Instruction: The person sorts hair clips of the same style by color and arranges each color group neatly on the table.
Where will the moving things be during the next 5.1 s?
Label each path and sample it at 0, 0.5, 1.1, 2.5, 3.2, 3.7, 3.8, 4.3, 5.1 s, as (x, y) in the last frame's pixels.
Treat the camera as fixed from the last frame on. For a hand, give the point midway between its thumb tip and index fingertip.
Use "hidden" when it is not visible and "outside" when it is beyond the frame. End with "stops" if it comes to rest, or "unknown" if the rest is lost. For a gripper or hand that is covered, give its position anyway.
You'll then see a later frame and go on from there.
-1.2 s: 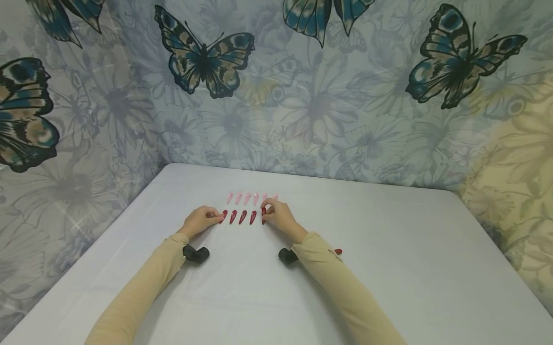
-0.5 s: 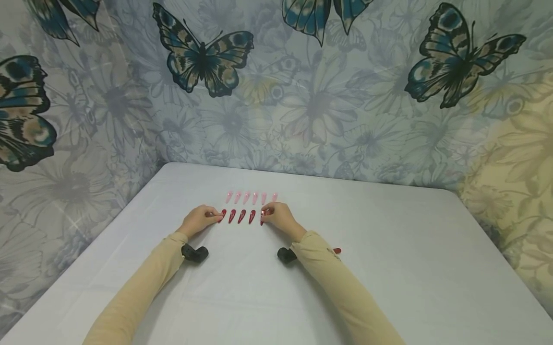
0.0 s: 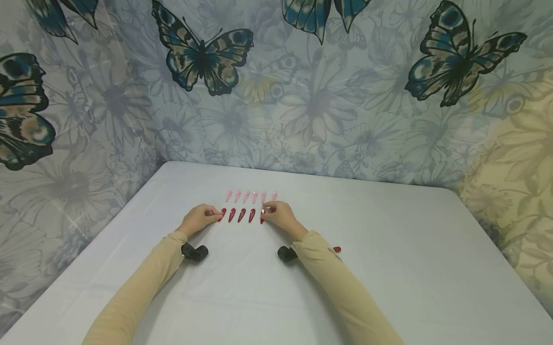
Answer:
right hand: (269, 212) (269, 208) (283, 192) (343, 227) (339, 242) (342, 251) (341, 250) (339, 243) (341, 241)

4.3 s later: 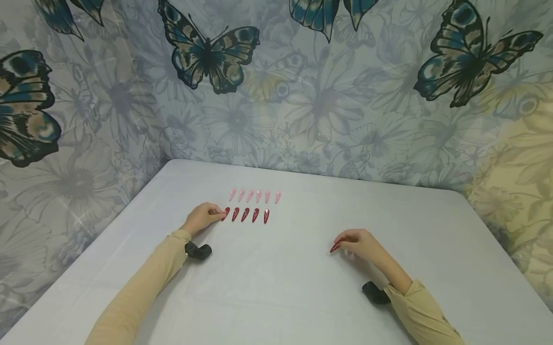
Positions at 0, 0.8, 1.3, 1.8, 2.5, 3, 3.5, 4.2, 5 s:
red snap hair clip: (336, 245) (338, 245) (339, 246) (335, 238) (306, 228) (286, 211) (279, 206) (279, 213) (277, 216)
right hand: (344, 245) (346, 243) (342, 237) (339, 233) (312, 225) (291, 210) (286, 205) (283, 217) (284, 218)

